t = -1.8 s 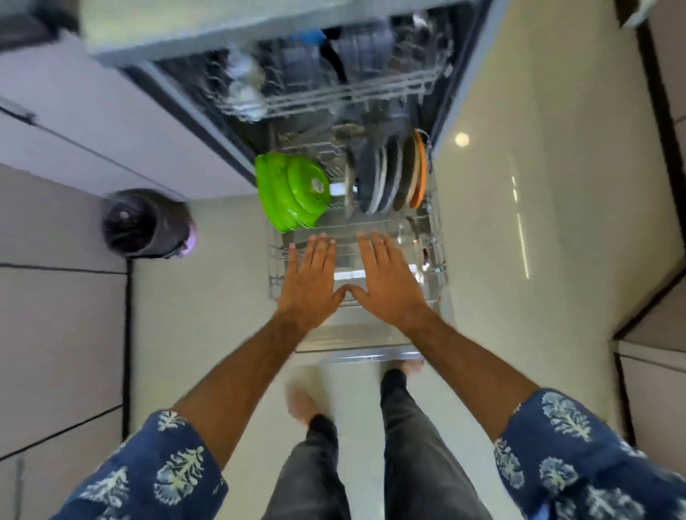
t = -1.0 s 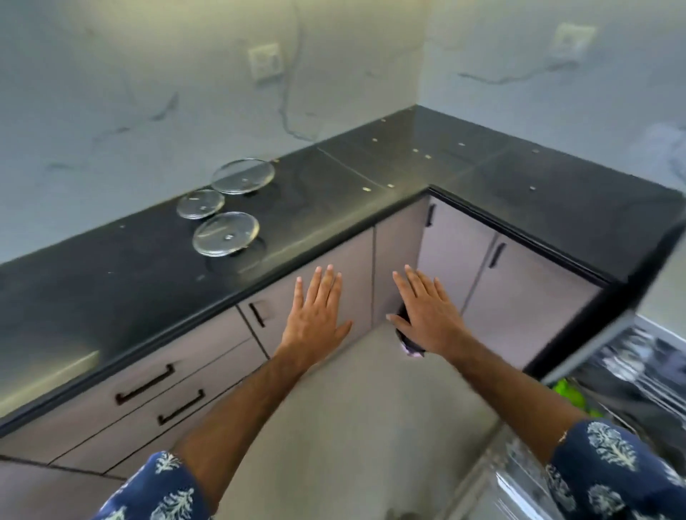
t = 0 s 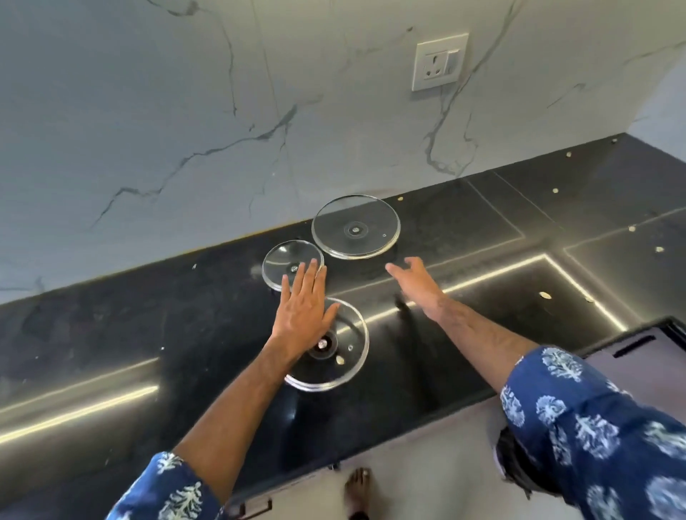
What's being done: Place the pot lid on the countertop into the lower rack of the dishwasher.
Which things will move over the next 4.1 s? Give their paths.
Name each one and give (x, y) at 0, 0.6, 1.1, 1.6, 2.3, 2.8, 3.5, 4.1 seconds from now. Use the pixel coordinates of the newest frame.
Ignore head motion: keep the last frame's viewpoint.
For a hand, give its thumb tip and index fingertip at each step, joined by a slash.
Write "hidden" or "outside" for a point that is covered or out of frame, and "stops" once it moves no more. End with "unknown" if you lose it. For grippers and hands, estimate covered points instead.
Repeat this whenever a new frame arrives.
large glass pot lid: (356, 226) (360, 226) (529, 305) outside hidden outside outside outside
left hand: (338, 300)/(320, 263) (330, 264)/(323, 234) (485, 296)/(480, 273) outside outside outside outside outside
right hand: (386, 265)/(404, 260) (382, 253)/(389, 244) (531, 376)/(556, 356) outside unknown

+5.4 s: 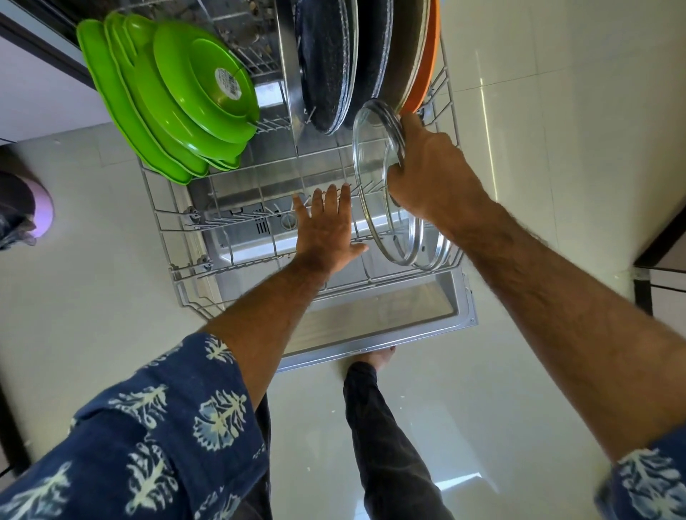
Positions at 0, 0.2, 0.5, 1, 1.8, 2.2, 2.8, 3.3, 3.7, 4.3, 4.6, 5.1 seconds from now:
large glass pot lid: (386, 183) (388, 197) (372, 207) (377, 192) stops
left hand: (368, 247)/(343, 183) (369, 244)/(343, 184) (355, 244)/(343, 184) (297, 272)/(258, 182) unknown
right hand: (394, 164)/(397, 120) (398, 192)/(408, 147) (380, 206)/(392, 175) (354, 284)/(367, 180) unknown

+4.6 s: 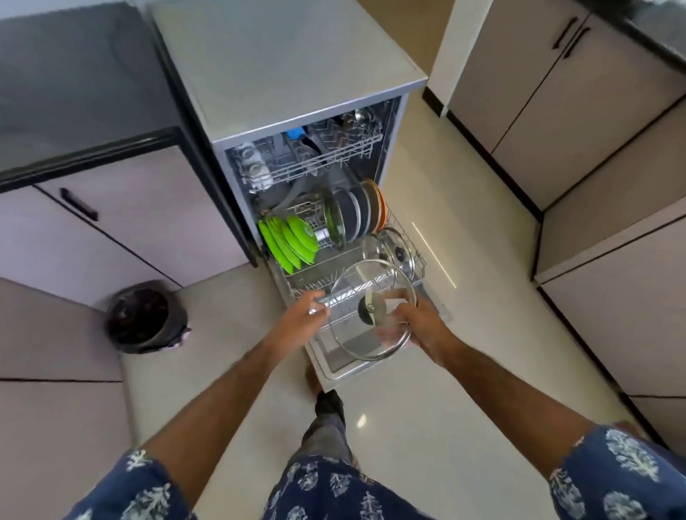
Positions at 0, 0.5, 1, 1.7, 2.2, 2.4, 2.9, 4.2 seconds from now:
medium glass pot lid: (371, 310) (381, 264) (369, 257) (363, 269) stops
left hand: (327, 308)/(325, 294) (342, 275)/(341, 272) (353, 288)/(340, 266) (355, 288)/(341, 264) (352, 274)/(339, 254) (349, 255)/(329, 236) (263, 252)/(209, 220) outside
right hand: (394, 317)/(383, 302) (386, 250)/(384, 251) (371, 250)/(369, 226) (364, 261)/(360, 244) (366, 264)/(357, 242) (358, 249)/(350, 222) (279, 236)/(250, 183) outside

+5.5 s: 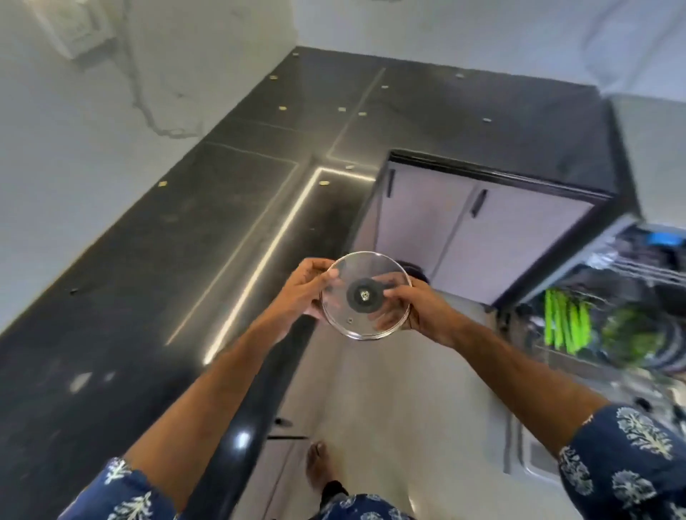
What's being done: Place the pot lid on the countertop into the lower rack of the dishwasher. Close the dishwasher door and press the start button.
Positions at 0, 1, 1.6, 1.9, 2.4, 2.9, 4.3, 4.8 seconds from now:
small glass pot lid: (366, 295) outside (654, 386) (643, 386) (628, 389) (663, 309) stops
lower wire dishwasher rack: (606, 375) (606, 375) (606, 375) (606, 375) (606, 375) (606, 375) (623, 324) (623, 294)
left hand: (336, 272)/(335, 272) (645, 387)/(643, 382) (594, 395)/(588, 369) (586, 403)/(584, 371) (585, 400)/(585, 373) (631, 416)/(636, 410) (595, 368)/(601, 366) (579, 320)/(585, 321)
right hand: (383, 300)/(370, 285) outside (648, 392)/(651, 384) (637, 390)/(638, 377) (629, 389)/(625, 387) (672, 424)/(670, 408) (648, 369)/(647, 371) (639, 322)/(630, 325)

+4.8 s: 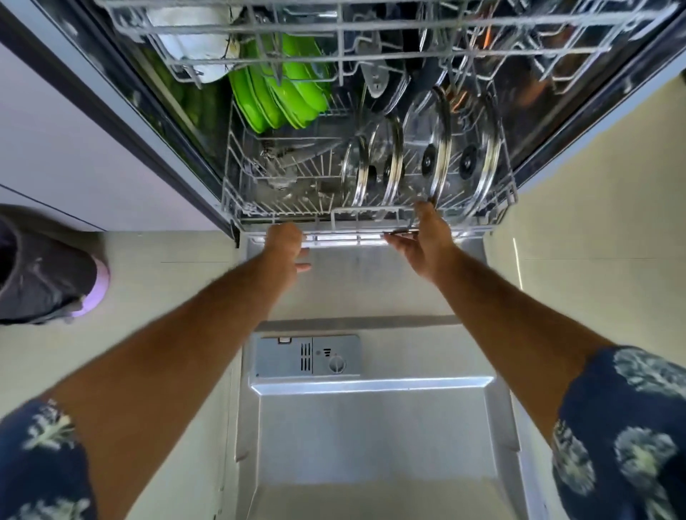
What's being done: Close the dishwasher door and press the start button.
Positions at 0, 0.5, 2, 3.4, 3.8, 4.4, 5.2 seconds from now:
lower wire dishwasher rack: (367, 145) (366, 138) (381, 300) hidden hidden hidden hidden
steel dishwasher door: (375, 407) (375, 407) (373, 359) (400, 122) (397, 133) (399, 120) (399, 120)
left hand: (294, 233)/(308, 231) (298, 229)/(295, 214) outside unknown
right hand: (409, 201)/(405, 210) (412, 183)/(406, 196) outside unknown

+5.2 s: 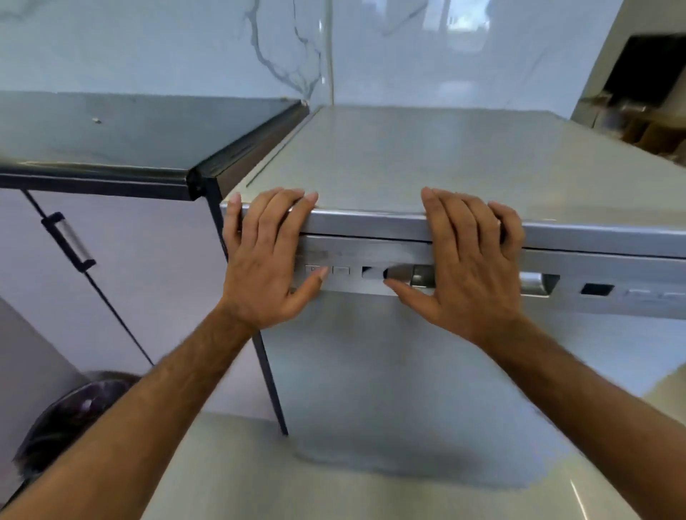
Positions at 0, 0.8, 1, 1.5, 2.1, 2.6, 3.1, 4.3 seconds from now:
left hand: (326, 256)/(306, 191) (284, 271)/(288, 205) (287, 267)/(290, 202) (333, 283)/(298, 201) (337, 276)/(293, 199) (338, 274)/(293, 198) (338, 273)/(294, 198) (313, 294)/(294, 194)
right hand: (393, 264)/(438, 187) (399, 277)/(443, 203) (403, 278)/(443, 205) (394, 293)/(439, 209) (397, 295)/(439, 221) (398, 294)/(438, 219) (397, 293)/(437, 218) (409, 316)/(441, 212)

